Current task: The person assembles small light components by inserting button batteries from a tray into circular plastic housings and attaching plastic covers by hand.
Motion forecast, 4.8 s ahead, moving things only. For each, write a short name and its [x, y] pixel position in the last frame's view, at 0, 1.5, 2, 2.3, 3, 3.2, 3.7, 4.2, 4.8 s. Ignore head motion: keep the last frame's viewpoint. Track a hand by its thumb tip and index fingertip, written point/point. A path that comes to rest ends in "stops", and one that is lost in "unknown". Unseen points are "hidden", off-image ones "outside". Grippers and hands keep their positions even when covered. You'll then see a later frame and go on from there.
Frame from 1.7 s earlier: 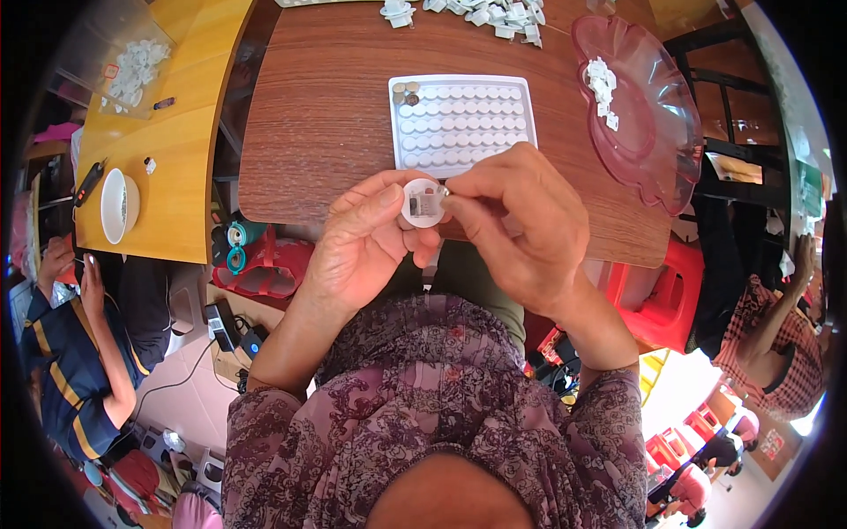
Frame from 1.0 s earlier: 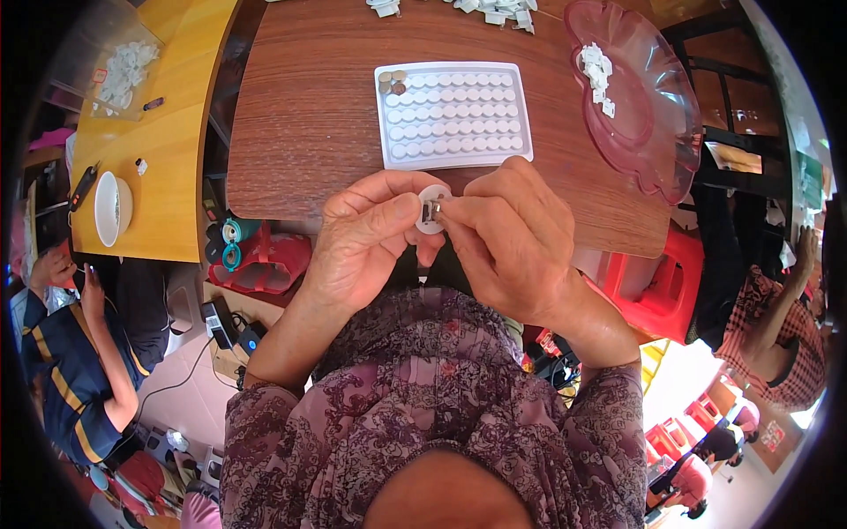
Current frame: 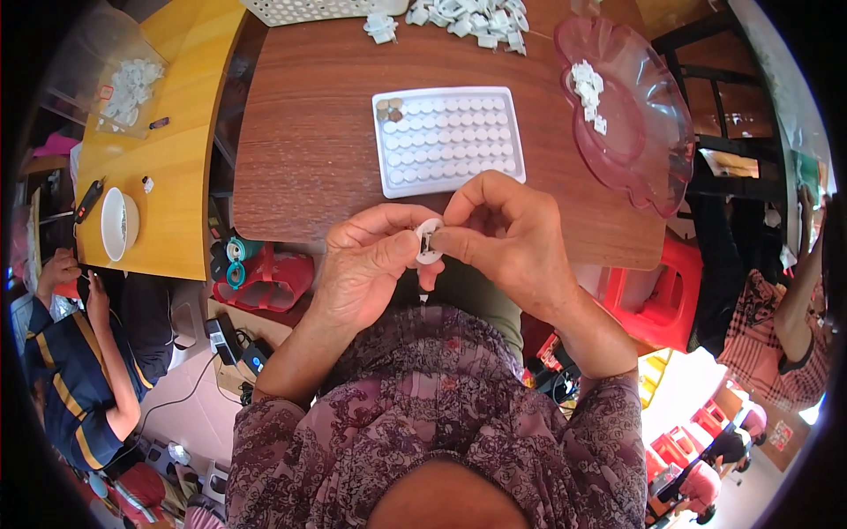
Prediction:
round white plastic housing: [429, 241] [386, 210] [437, 213] [441, 216] [451, 223] [448, 227] [452, 228] [452, 223] [443, 210]
silver button battery: [429, 242] [387, 210] hidden hidden hidden hidden hidden hidden hidden
silver button battery: [394, 115] [409, 169] [446, 209] [460, 207] [455, 224] [453, 228] [456, 229] [456, 224] hidden
left hand: [403, 234]/[430, 215] [351, 199]/[384, 189] [412, 200]/[435, 192] unknown
right hand: [440, 229]/[460, 227] [437, 172]/[440, 166] [470, 213]/[469, 200] [477, 215]/[482, 211] [473, 253]/[484, 230] [473, 249]/[477, 228] [472, 233]/[469, 218] [460, 227]/[470, 207] [450, 210]/[464, 196]

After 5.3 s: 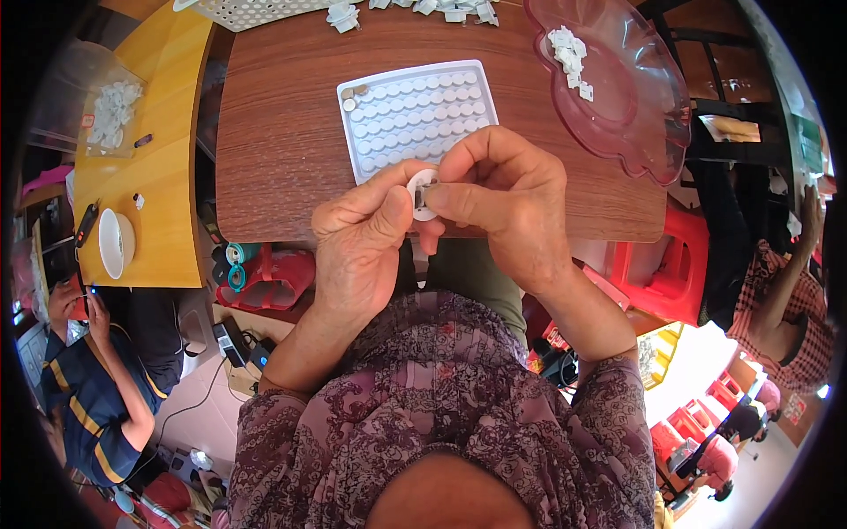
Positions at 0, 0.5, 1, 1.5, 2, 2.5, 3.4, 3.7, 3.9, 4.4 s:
round white plastic housing: [423, 194] [421, 193] [416, 189] [410, 191] [412, 187] [454, 208] [465, 194] [457, 172] [438, 170] [410, 171]
small white plastic cover: hidden hidden hidden hidden hidden hidden [589, 101] [504, 180] [474, 198] [453, 191]
left hand: [396, 191]/[430, 168] [387, 184]/[427, 167] [396, 200]/[411, 157] [390, 192]/[404, 159] [400, 186]/[413, 159] [425, 203]/[461, 186] [433, 174]/[470, 167] [446, 177]/[464, 150] [449, 191]/[444, 146] [446, 196]/[413, 146]
right hand: [436, 191]/[449, 176] [431, 189]/[446, 178] [436, 186]/[452, 180] [423, 195]/[438, 185] [435, 192]/[454, 184] [547, 154]/[552, 146] [602, 112]/[606, 101] [522, 182]/[526, 163] [488, 202]/[488, 184] [475, 200]/[467, 186]

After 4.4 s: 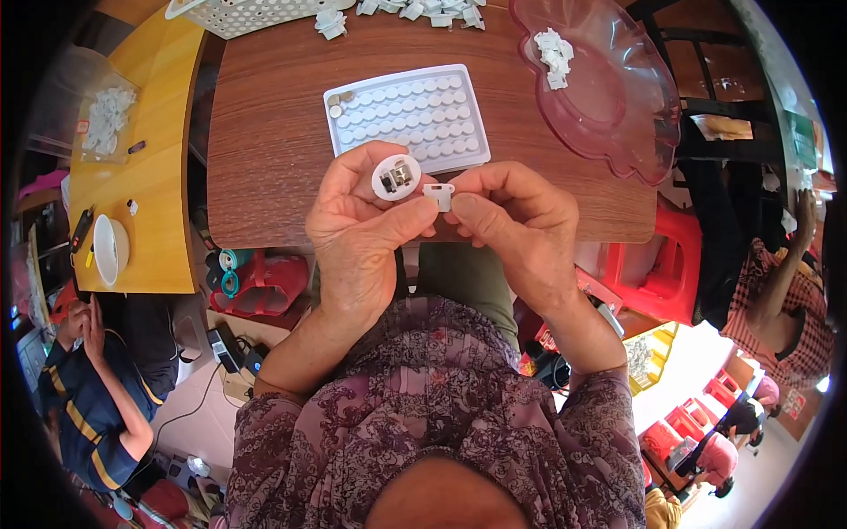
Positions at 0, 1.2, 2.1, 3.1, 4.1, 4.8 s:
round white plastic housing: [396, 177] [429, 197] [427, 198] [355, 144] hidden hidden
round white plastic housing: [330, 24] [330, 24] [330, 24] [330, 24] [332, 23] [415, 40]
round white plastic housing: hidden hidden hidden [324, 9] [338, 20] [423, 30]
small white plastic cover: [438, 196] [434, 197] [429, 198] [357, 144] hidden hidden
left hand: [431, 201]/[398, 151] [402, 187]/[432, 168] [403, 194]/[430, 170] [345, 137]/[351, 104] [331, 39]/[328, 34] [402, 54]/[401, 43]
right hand: [459, 205]/[452, 191] [460, 191]/[468, 188] [444, 202]/[453, 179] [429, 174]/[428, 158] [440, 138]/[438, 126] [451, 41]/[460, 32]

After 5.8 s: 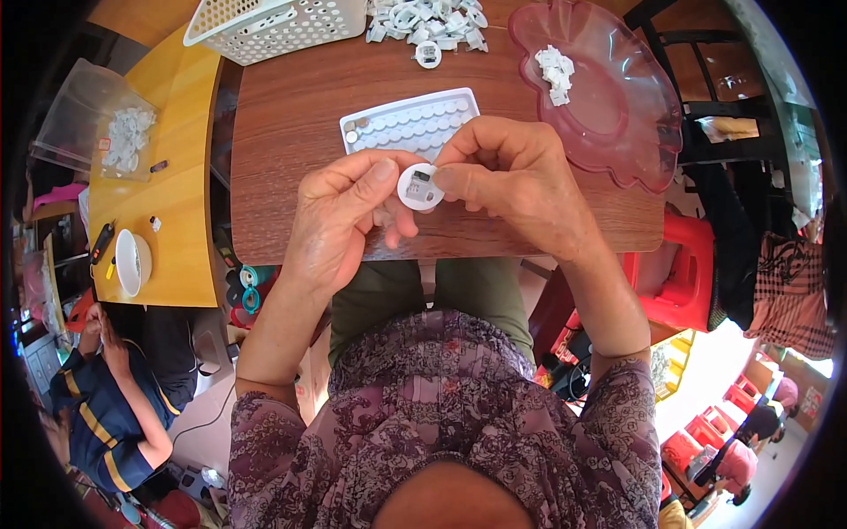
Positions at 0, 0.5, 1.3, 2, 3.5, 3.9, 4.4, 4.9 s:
round white plastic housing: [420, 186] [418, 267] [384, 244] [394, 231] [354, 230] [349, 228] stops
silver button battery: [361, 123] [361, 123] [383, 172] [405, 225] [357, 229] [352, 227] [357, 219] [351, 224]
silver button battery: [349, 126] [349, 126] [349, 126] [349, 126] [349, 126] [353, 137] [358, 151] [364, 160]
left hand: [388, 162]/[416, 164] [396, 242]/[425, 233] [353, 225]/[396, 222] [359, 224]/[396, 200] [321, 227]/[355, 204] [317, 221]/[351, 201] [322, 213]/[356, 197] [314, 217]/[352, 198]
right hand: [445, 177]/[445, 176] [428, 227]/[427, 219] [380, 114]/[383, 112] [423, 226]/[423, 219] [383, 122]/[372, 108] [383, 140]/[363, 132] [379, 144]/[368, 134] [379, 155]/[373, 147]

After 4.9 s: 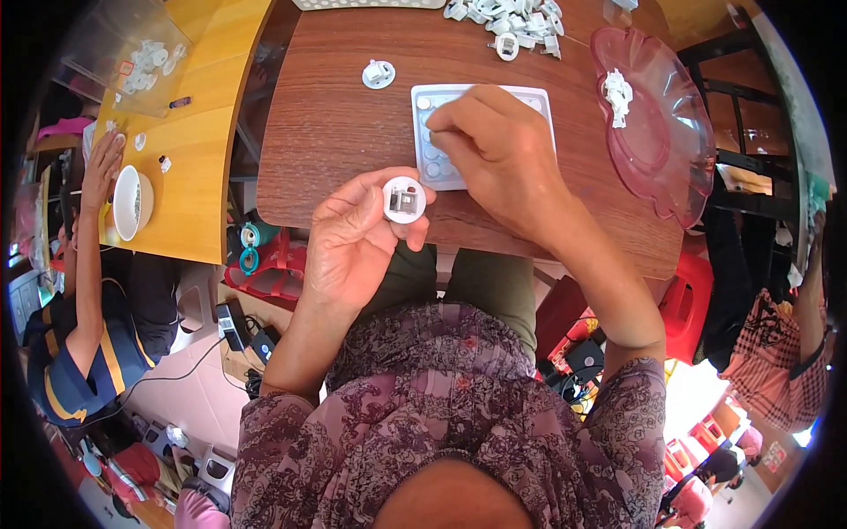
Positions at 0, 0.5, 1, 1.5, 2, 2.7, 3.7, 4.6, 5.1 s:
round white plastic housing: [404, 200] [445, 207] [461, 211] [470, 215] [481, 209] [482, 202] [526, 208] [513, 208] [525, 212]
silver button battery: [433, 136] [458, 200] [467, 210] [474, 215] [488, 209] hidden hidden hidden hidden
left hand: [370, 185]/[410, 173] [416, 199]/[447, 175] [438, 204]/[462, 184] [449, 208]/[469, 185] [464, 211]/[482, 180] [458, 190]/[487, 175] [503, 205]/[521, 181] [504, 203]/[515, 184] [512, 202]/[527, 189]
right hand: [447, 135]/[445, 125] [474, 205]/[474, 194] [484, 229]/[487, 207] [490, 223]/[492, 208] [493, 213]/[504, 204] [491, 200]/[505, 197] [545, 208]/[550, 201] unknown

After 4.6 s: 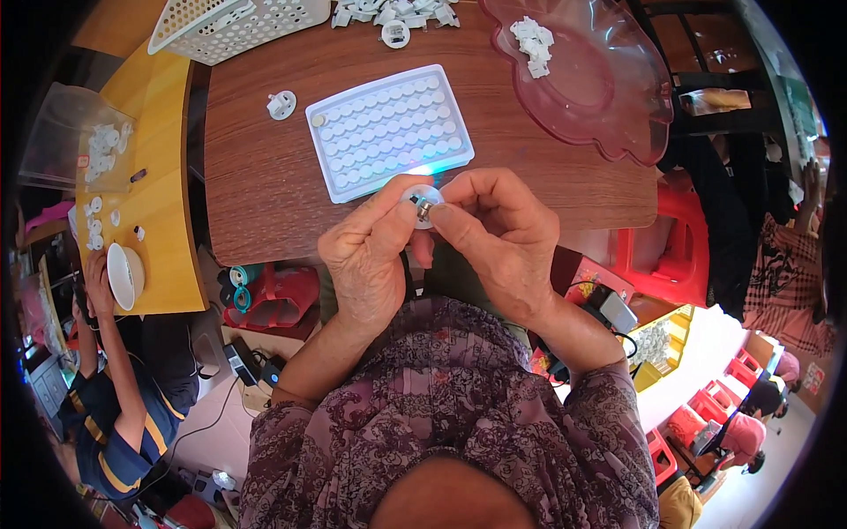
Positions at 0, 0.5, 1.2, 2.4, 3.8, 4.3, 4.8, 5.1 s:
round white plastic housing: [422, 206] [429, 209] [432, 222] [416, 174] [431, 198] stops
left hand: [406, 205]/[421, 180] [410, 203]/[432, 182] [413, 221]/[439, 195] [429, 190]/[421, 148] [411, 209]/[433, 173] stops

